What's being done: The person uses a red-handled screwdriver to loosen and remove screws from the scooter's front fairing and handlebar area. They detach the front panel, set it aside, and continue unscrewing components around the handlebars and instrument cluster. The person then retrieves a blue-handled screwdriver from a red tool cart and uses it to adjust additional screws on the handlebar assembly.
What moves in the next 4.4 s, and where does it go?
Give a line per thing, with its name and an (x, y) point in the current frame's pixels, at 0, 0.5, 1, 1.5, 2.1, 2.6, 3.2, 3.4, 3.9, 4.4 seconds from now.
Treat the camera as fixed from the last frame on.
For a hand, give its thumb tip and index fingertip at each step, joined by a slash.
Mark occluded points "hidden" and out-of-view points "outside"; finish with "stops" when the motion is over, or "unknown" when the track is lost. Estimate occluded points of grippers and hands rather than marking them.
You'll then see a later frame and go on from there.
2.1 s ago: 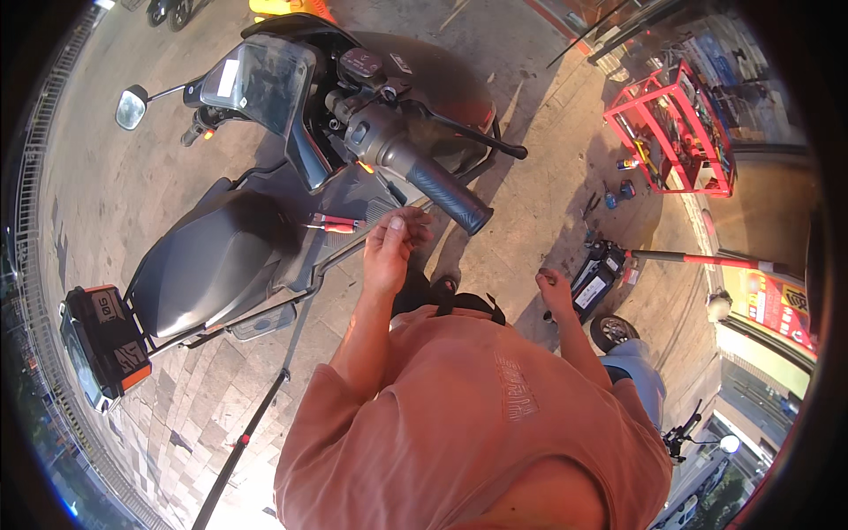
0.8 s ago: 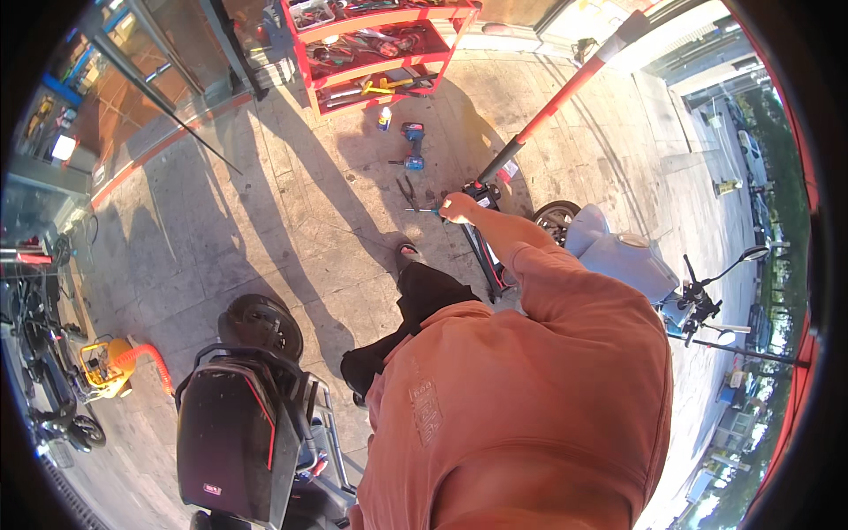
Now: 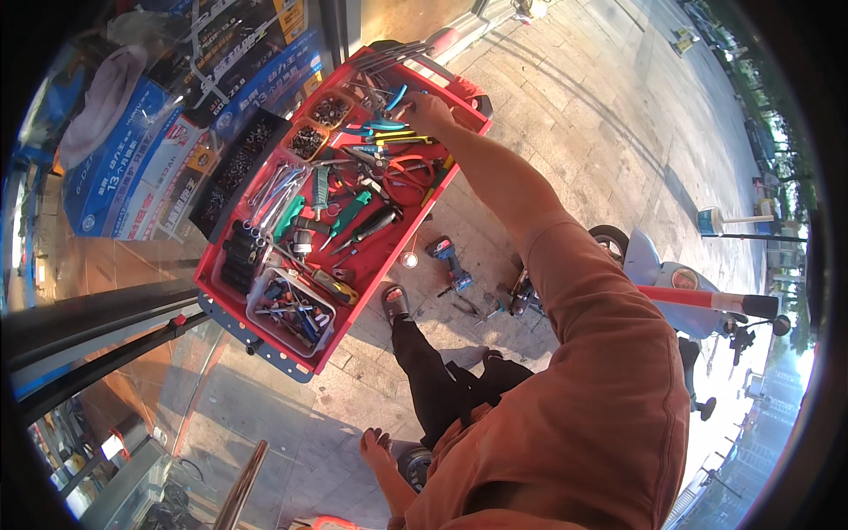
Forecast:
blue T-handle hex screwdriver: (394, 99) (398, 101) (482, 120) (498, 495) outside outside outside outside outside outside
left hand: (368, 431)/(370, 429) (379, 442)/(382, 443) (393, 434)/(393, 433) (532, 475)/(508, 492) outside outside outside outside outside outside
right hand: (404, 112)/(406, 101) (416, 114)/(419, 97) (470, 113)/(486, 111) (520, 493)/(511, 484) outside outside outside outside outside outside

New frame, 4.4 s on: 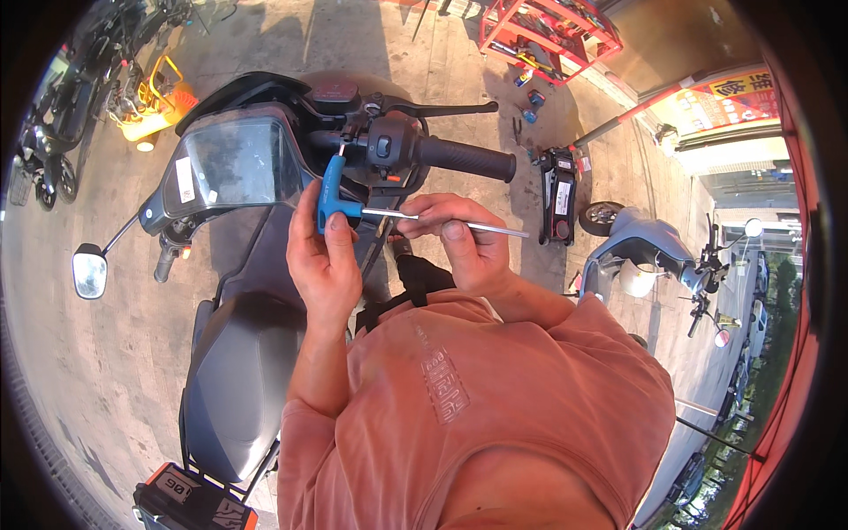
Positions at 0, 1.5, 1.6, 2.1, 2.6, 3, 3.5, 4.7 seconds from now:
blue T-handle hex screwdriver: (391, 213) (383, 206) (382, 209) (385, 206) (388, 191) (240, 135) (343, 177) (385, 216)
left hand: (337, 213)/(316, 182) (365, 213)/(318, 164) (374, 200)/(318, 163) (355, 184)/(316, 163) (351, 181)/(315, 169) (324, 165)/(325, 175) (319, 192)/(279, 161) (353, 219)/(315, 167)
right hand: (451, 224)/(421, 214) (457, 210)/(421, 193) (455, 208)/(420, 193) (449, 202)/(427, 197) (423, 178)/(417, 192) (217, 148)/(214, 164) (359, 134)/(319, 143) (452, 203)/(421, 213)

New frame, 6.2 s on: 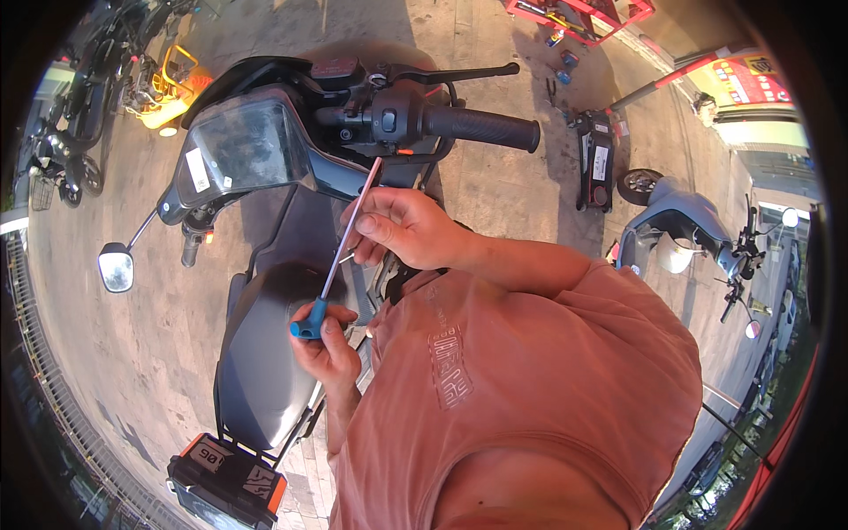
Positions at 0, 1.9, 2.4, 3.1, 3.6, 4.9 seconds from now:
blue T-handle hex screwdriver: (337, 262) (220, 229) (334, 230) (357, 228) (357, 222) (309, 215)
left hand: (327, 321)/(313, 303) (212, 283)/(211, 263) (329, 280)/(319, 263) (360, 278)/(351, 258) (341, 265)/(371, 251) (279, 256)/(321, 239)
right hand: (363, 224)/(350, 227) (383, 199)/(381, 162) (383, 199)/(381, 164) (383, 197)/(378, 164) (382, 195)/(378, 162) (343, 188)/(343, 168)

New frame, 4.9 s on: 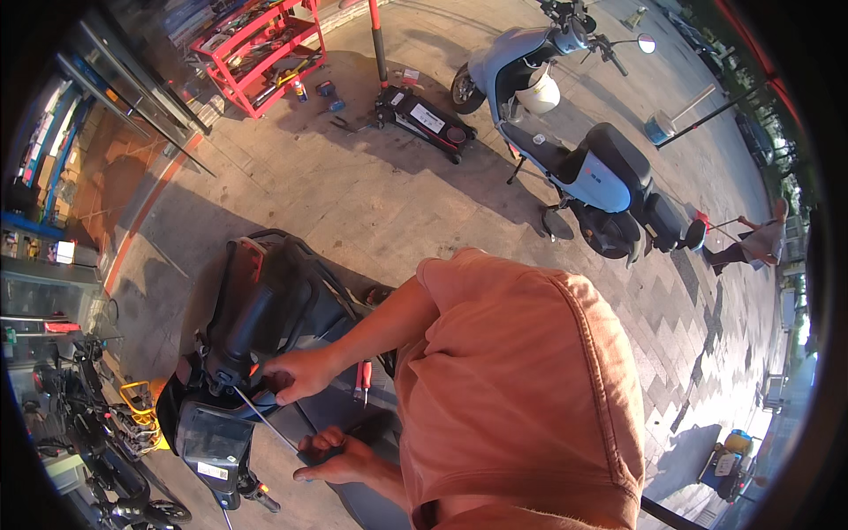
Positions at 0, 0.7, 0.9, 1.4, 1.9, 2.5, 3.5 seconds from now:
blue T-handle hex screwdriver: (281, 435) (299, 436) (311, 445) (350, 462) (351, 458) (312, 437) (309, 423)
left hand: (292, 471)/(303, 437) (312, 461)/(323, 452) (318, 490)/(331, 468) (345, 501)/(358, 476) (345, 505)/(357, 501) (360, 433)/(323, 464) (351, 441)/(332, 451)
right hand: (277, 402)/(268, 388) (292, 433)/(308, 444) (332, 427)/(347, 433) (292, 313)/(304, 321) (292, 319)/(296, 325) (269, 297)/(274, 301) (287, 307)/(281, 312)

